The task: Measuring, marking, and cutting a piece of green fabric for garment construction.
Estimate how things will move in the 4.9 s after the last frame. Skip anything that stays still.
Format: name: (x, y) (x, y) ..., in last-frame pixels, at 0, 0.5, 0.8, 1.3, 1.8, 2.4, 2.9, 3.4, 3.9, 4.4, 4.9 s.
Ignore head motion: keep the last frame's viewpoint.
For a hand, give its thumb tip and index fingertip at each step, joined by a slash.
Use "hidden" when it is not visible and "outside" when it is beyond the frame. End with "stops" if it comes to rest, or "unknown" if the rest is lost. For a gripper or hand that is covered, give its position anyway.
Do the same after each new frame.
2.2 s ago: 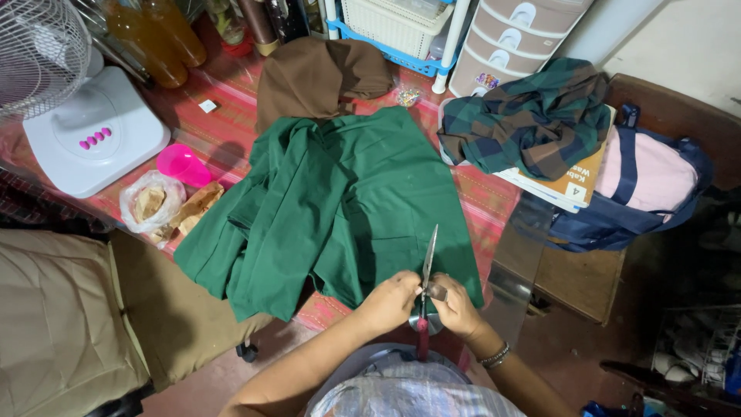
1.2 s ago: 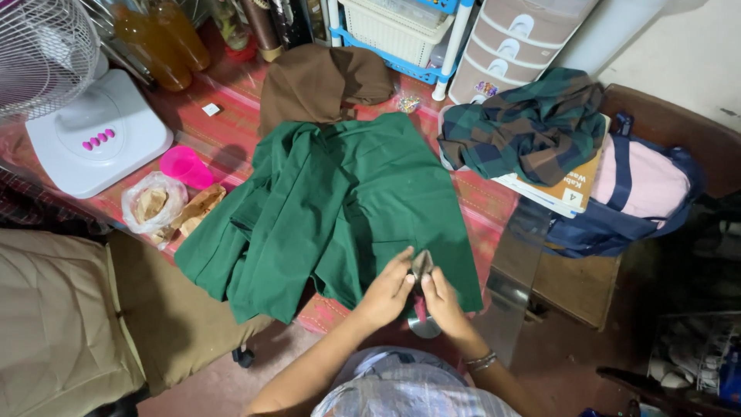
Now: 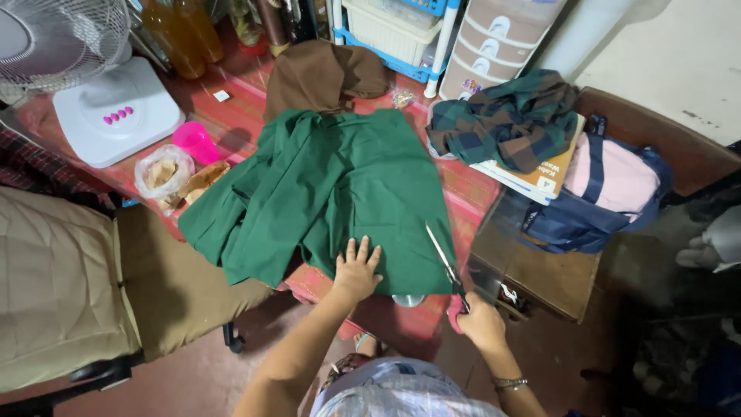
large scissors with pink and black handles: (453, 278) (466, 318) (465, 287) (387, 221) (353, 227) (366, 243) (433, 252) (431, 244) (441, 314) (452, 318) (448, 318)
green fabric jacket: (326, 199) (335, 220) (333, 223) (329, 220) (336, 228) (338, 217) (334, 202) (326, 207) (331, 209) (330, 206) (335, 203)
left hand: (383, 278)/(379, 246) (391, 304)/(387, 273) (338, 217)/(311, 192) (333, 164)/(304, 117) (339, 155)/(336, 148) (376, 146)/(382, 142) (378, 172)/(385, 142) (385, 239)/(388, 205) (400, 291)/(398, 255) (401, 304)/(400, 271) (399, 310)/(407, 282)
right hand: (453, 307)/(467, 312) (474, 345)/(482, 355) (462, 317)/(482, 324) (376, 255)/(392, 258) (344, 260)/(357, 260) (357, 279)/(368, 275) (420, 277)/(429, 279) (418, 260)/(427, 262) (440, 335)/(444, 346) stops

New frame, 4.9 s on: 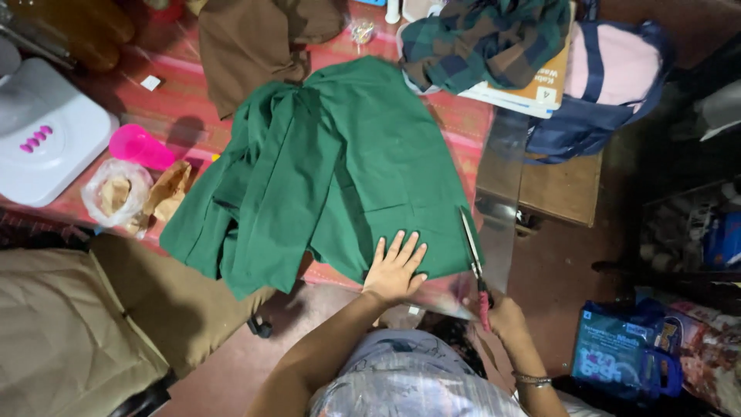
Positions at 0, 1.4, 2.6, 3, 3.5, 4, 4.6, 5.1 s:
large scissors with pink and black handles: (477, 269) (478, 269) (478, 272) (477, 271) (457, 271) (445, 267) stops
left hand: (426, 276)/(426, 244) (430, 311)/(436, 279) stops
right hand: (469, 293)/(477, 294) (472, 302)/(483, 305) (477, 299)/(487, 304) (479, 297)/(484, 306) (456, 300)/(461, 305) (438, 296)/(444, 293) stops

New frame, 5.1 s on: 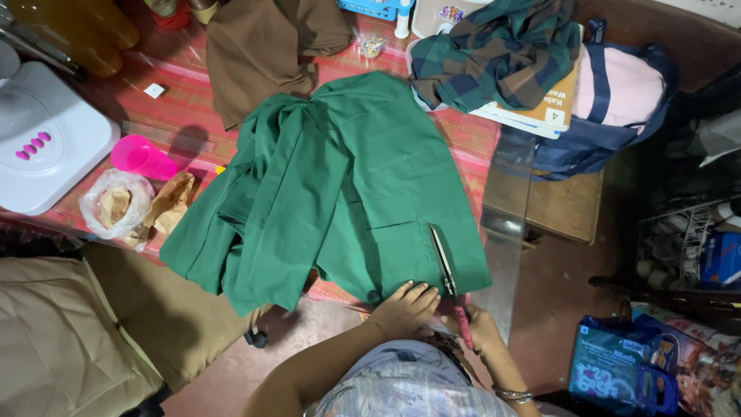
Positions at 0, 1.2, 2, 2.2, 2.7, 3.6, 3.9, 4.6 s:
large scissors with pink and black handles: (449, 285) (508, 219) stops
left hand: (435, 334)/(440, 298) (441, 336)/(442, 300) (435, 316)/(433, 301) (437, 310)/(433, 302) (436, 302)/(435, 299) (428, 288)/(426, 298) (433, 288)/(428, 291) (439, 290)/(431, 287)
right hand: (442, 319)/(448, 313) (509, 243)/(519, 249) (450, 302)/(453, 286) (448, 300)/(451, 287) (448, 298)/(450, 287) (443, 290)/(447, 285) (441, 294)/(441, 287) (441, 301)/(435, 295)

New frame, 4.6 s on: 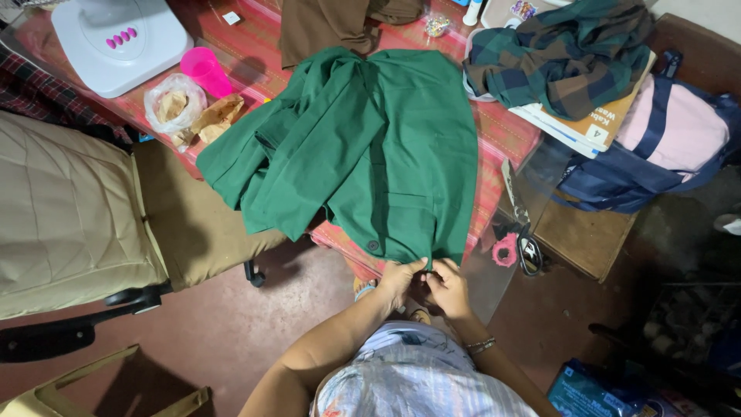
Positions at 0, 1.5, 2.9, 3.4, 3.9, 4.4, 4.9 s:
green fabric jacket: (351, 153) (350, 158) (360, 152) (364, 145) (376, 143) stops
left hand: (430, 263)/(423, 260) (420, 263)/(418, 260) (423, 297)/(420, 291) (411, 190)/(423, 186) (423, 181)/(438, 173) (426, 193)/(433, 191) (427, 193)/(434, 195)
right hand: (428, 273)/(424, 265) (436, 281)/(444, 264) (438, 278)/(439, 262) (439, 271)/(446, 255) (443, 262)/(458, 252) (423, 228)/(441, 223) (422, 226)/(430, 230)

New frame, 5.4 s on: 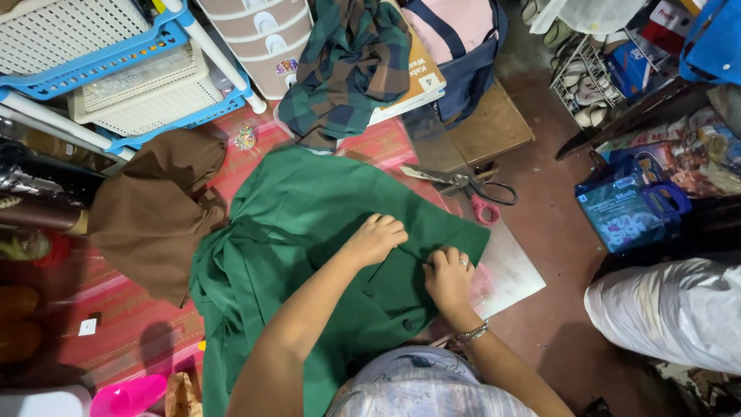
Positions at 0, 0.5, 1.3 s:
left hand: (399, 243)/(398, 242) (377, 225)/(377, 226) (374, 229)/(372, 221)

